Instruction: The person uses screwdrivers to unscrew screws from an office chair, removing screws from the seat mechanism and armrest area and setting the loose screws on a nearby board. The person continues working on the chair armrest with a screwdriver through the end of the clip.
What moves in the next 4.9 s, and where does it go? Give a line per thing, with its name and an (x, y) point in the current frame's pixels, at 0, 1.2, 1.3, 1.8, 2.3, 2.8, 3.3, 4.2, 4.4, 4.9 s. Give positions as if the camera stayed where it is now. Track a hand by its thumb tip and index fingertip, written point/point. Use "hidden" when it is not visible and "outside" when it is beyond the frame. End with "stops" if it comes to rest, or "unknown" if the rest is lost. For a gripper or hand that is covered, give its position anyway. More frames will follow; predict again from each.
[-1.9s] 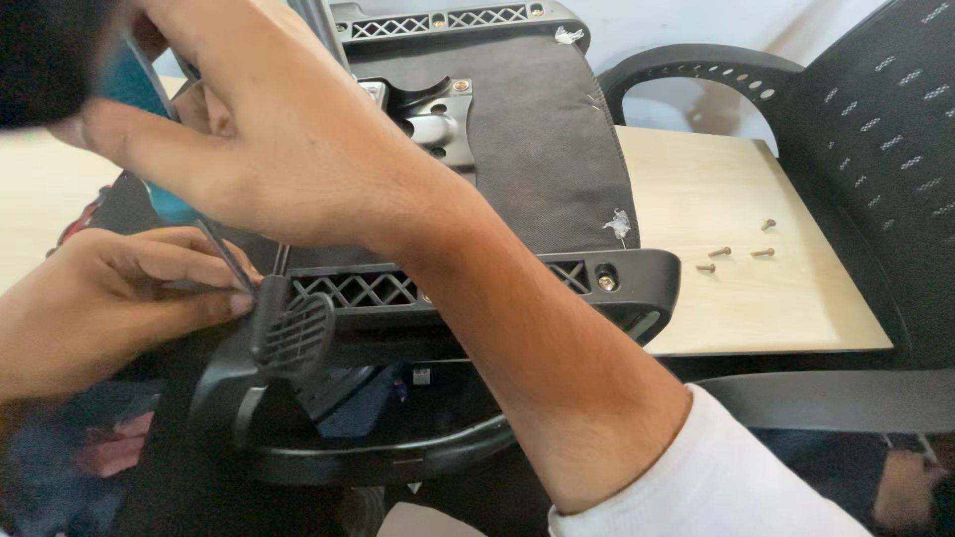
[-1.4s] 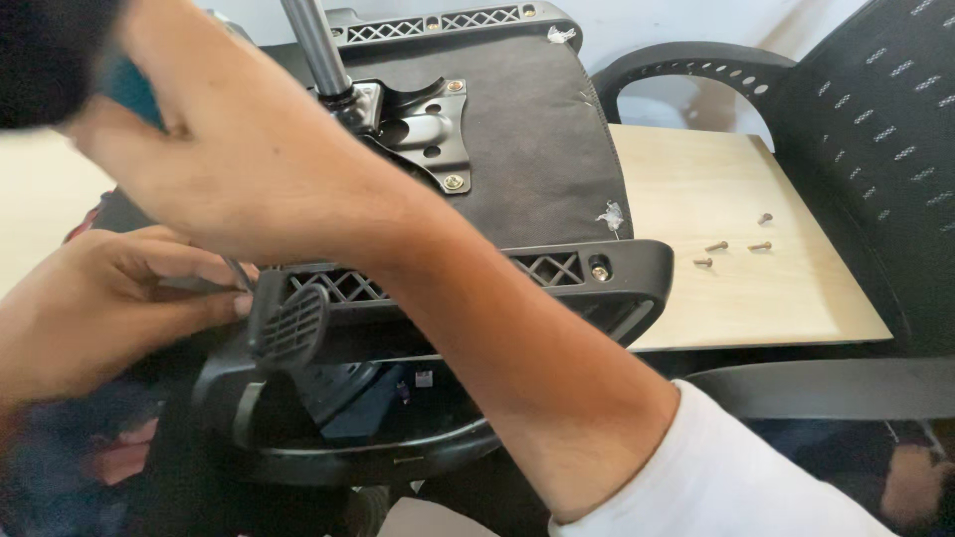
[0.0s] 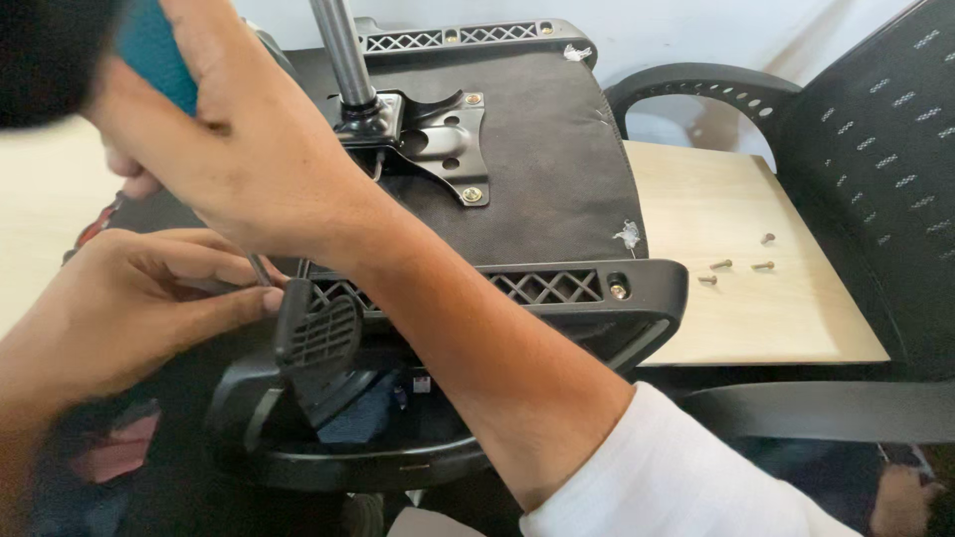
teal and grey screwdriver: (167, 78) (245, 266) (253, 272) (183, 176) (188, 192) (202, 189) (181, 126) (187, 129) (185, 120) (211, 171)
left hand: (267, 310)/(271, 299) (247, 319)/(262, 307) (256, 317)/(267, 306) (265, 299)/(285, 287) (255, 309)/(274, 299) (253, 311)/(278, 292) (257, 381)/(286, 283) (260, 385)/(283, 282) (261, 355)/(286, 278) (259, 304)/(281, 290)
right hand: (80, 72)/(85, 29) (75, 74)/(84, 111) (62, 75)/(66, 96) (68, 82)/(86, 55) (169, 123)/(117, 34) (163, 141)/outside (104, 139)/outside (125, 141)/outside (99, 141)/outside (60, 61)/(135, 137)

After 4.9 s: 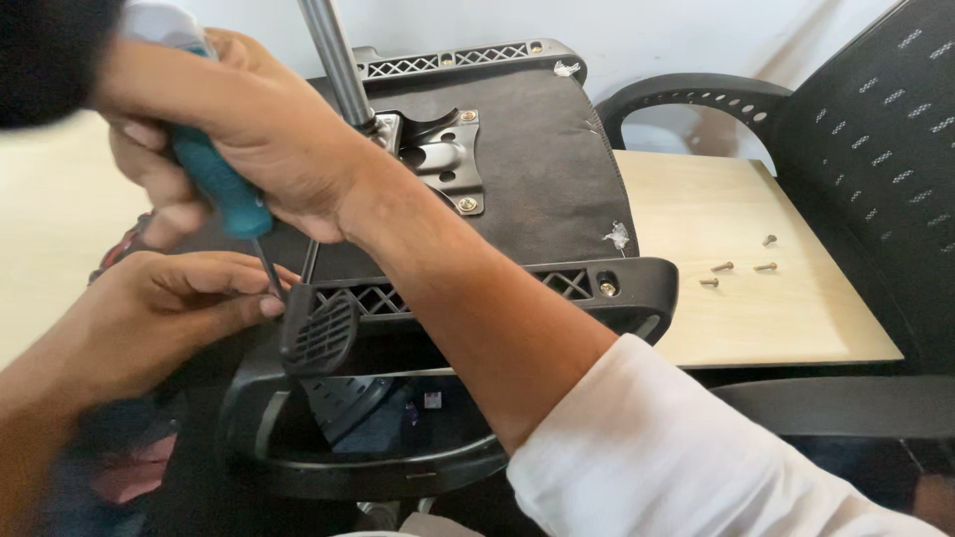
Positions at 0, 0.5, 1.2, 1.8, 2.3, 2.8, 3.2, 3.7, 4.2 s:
teal and grey screwdriver: (224, 182) (132, 86) (100, 123) (208, 222) (133, 72) (113, 109) (214, 232) (210, 120) (226, 109)
left hand: (270, 311)/(291, 298) (283, 397)/(284, 309) (281, 350)/(295, 315) (272, 316)/(297, 306) (267, 317)/(286, 313) (266, 327)/(272, 327) (267, 318)/(284, 309) (259, 320)/(276, 310) (264, 317)/(287, 308)
right hand: (95, 88)/(158, 154) (17, 103)/(97, 156) (27, 177)/(57, 175) (8, 160)/(73, 115) (34, 88)/(71, 74) outside/(74, 176) (69, 102)/(95, 128) (105, 98)/(167, 7) (126, 98)/(155, 5)

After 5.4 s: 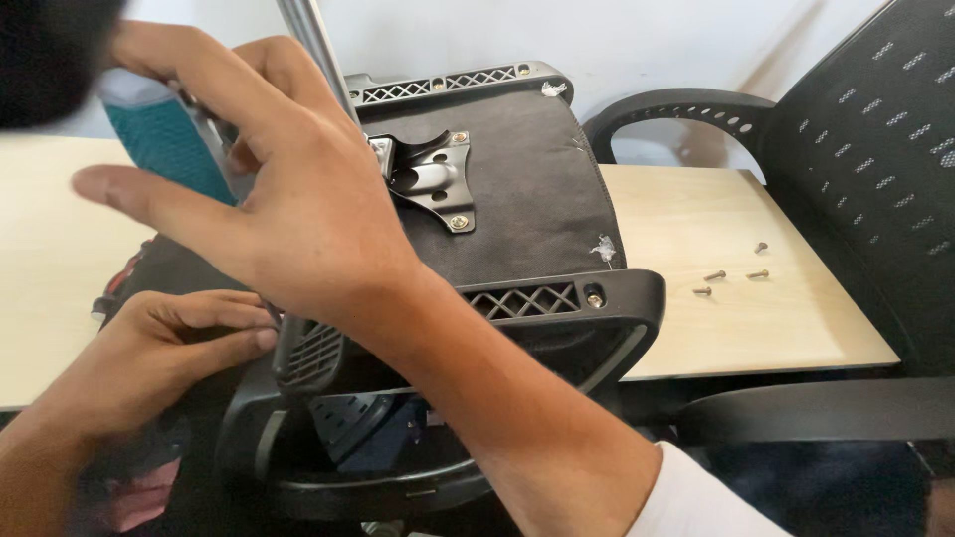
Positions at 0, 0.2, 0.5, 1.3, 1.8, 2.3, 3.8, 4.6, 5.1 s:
teal and grey screwdriver: (197, 172) (197, 169) (218, 173) (198, 182) (208, 176) (215, 179) (170, 201) (203, 225) (220, 205)
left hand: (263, 342)/(275, 332) (261, 343)/(274, 338) (258, 342)/(274, 332) (261, 342)/(273, 339) (259, 344)/(268, 340) (254, 346)/(266, 340) (259, 340)/(270, 300) (257, 336)/(267, 297) (256, 331)/(270, 306)
right hand: (130, 196)/(143, 82) (133, 178)/(132, 63) (136, 168)/(158, 79) (129, 153)/(157, 54) (129, 146)/(161, 89) (119, 174)/(146, 104) (74, 246)/(84, 162) (84, 251)/(95, 165) (89, 245)/(96, 157)

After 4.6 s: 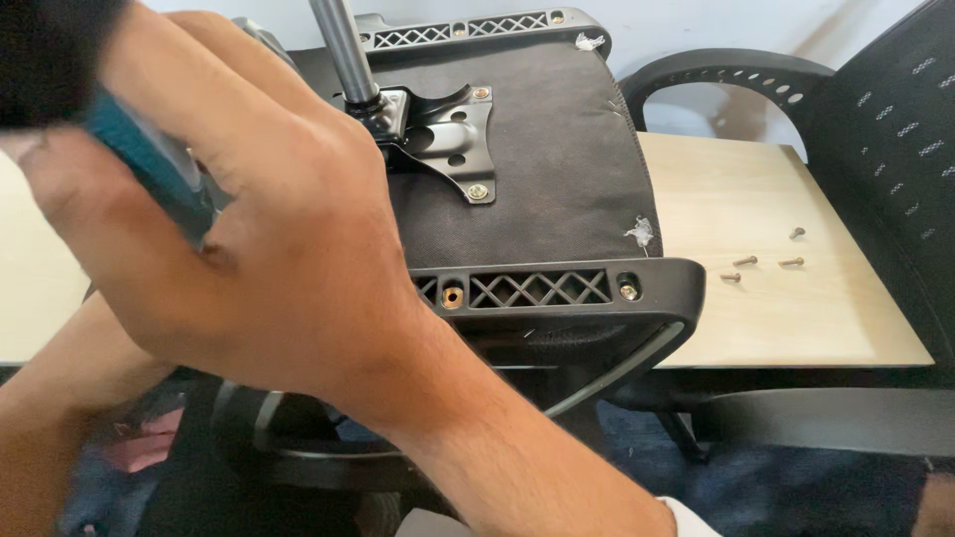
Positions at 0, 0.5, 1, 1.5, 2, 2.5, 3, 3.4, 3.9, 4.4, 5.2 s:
teal and grey screwdriver: (172, 191) (194, 167) (179, 193) (198, 174) (214, 156) (195, 165) (153, 155) (73, 159) (44, 168) (67, 163) (116, 160)
left hand: (253, 308)/(265, 266) (253, 303)/(269, 276) (244, 307)/(261, 283) (247, 308)/(263, 288) (245, 314)/(258, 300) (251, 309)/(263, 266) (251, 313)/(263, 266) (249, 318)/(262, 264) (254, 307)/(263, 239) (271, 302)/(278, 213) (282, 305)/(291, 279)
right hand: (15, 221)/(22, 109) (23, 213)/(23, 98) (25, 231)/(25, 115) (37, 234)/(31, 114) (37, 230)/(31, 108) (35, 230)/(22, 102) outside outside outside outside outside

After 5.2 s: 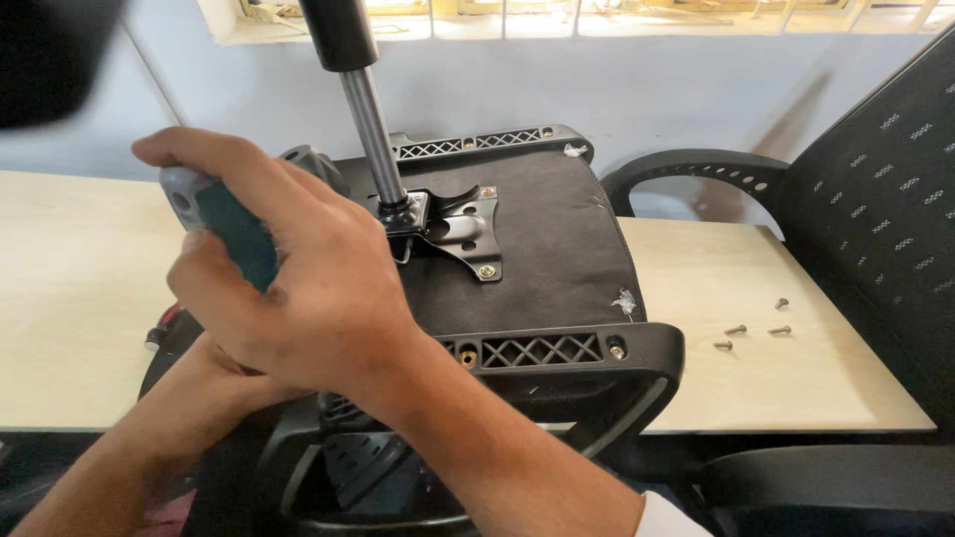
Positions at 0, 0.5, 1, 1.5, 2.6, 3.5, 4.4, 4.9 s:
teal and grey screwdriver: (248, 254) (271, 247) (237, 261) (237, 258) (321, 253) (346, 249) (701, 177) (675, 240)
left hand: (322, 366)/(328, 344) (319, 367)/(326, 373) (316, 371)/(330, 340) (310, 382)/(319, 374) (301, 369)/(315, 363) (308, 369)/(319, 360) (310, 344)/(331, 315) (498, 448)/(519, 407)
right hand: (179, 253)/(162, 160) (211, 233)/(193, 154) (171, 243)/(152, 164) (179, 260)/(158, 172) (289, 244)/(284, 137) (317, 254)/(337, 123) (759, 116)/(812, 59) (706, 199)/(750, 135)

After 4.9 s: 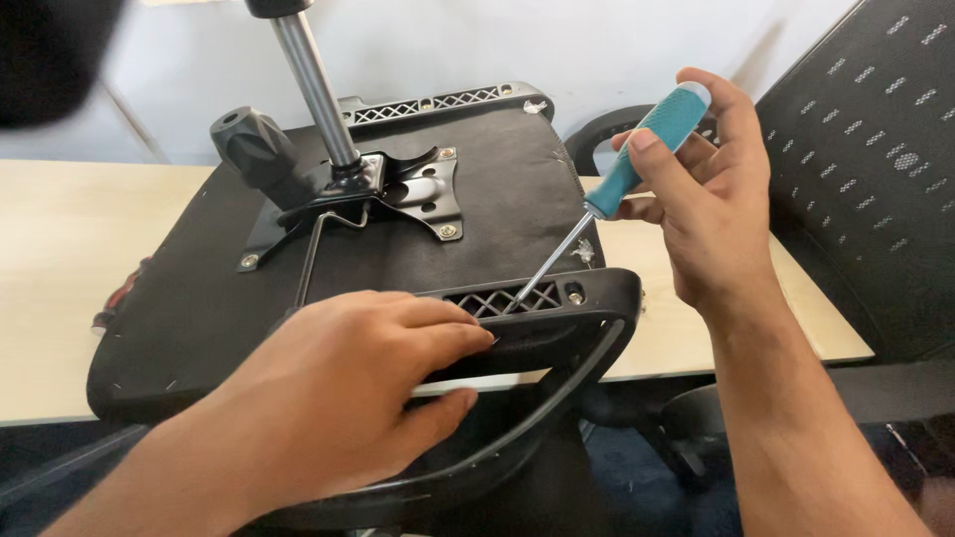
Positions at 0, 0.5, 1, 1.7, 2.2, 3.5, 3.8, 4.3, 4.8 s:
teal and grey screwdriver: (615, 185) (627, 176) (612, 155) (592, 147) (595, 153) (532, 176) (549, 172) (539, 127) (497, 150)
left hand: (448, 395)/(468, 355) (469, 372)/(496, 315) (508, 328)/(542, 291) (545, 292)/(542, 276) (563, 302)/(553, 286) (572, 304)/(546, 288) (579, 304)/(569, 295) (573, 299)/(572, 284) (586, 283)/(576, 258)
right hand: (639, 140)/(680, 75) (653, 125)/(696, 49) (625, 97)/outside (586, 93)/outside (570, 106)/outside (478, 117)/(466, 32) (474, 124)/(481, 36) (482, 111)/(473, 35) (462, 156)/(426, 93)

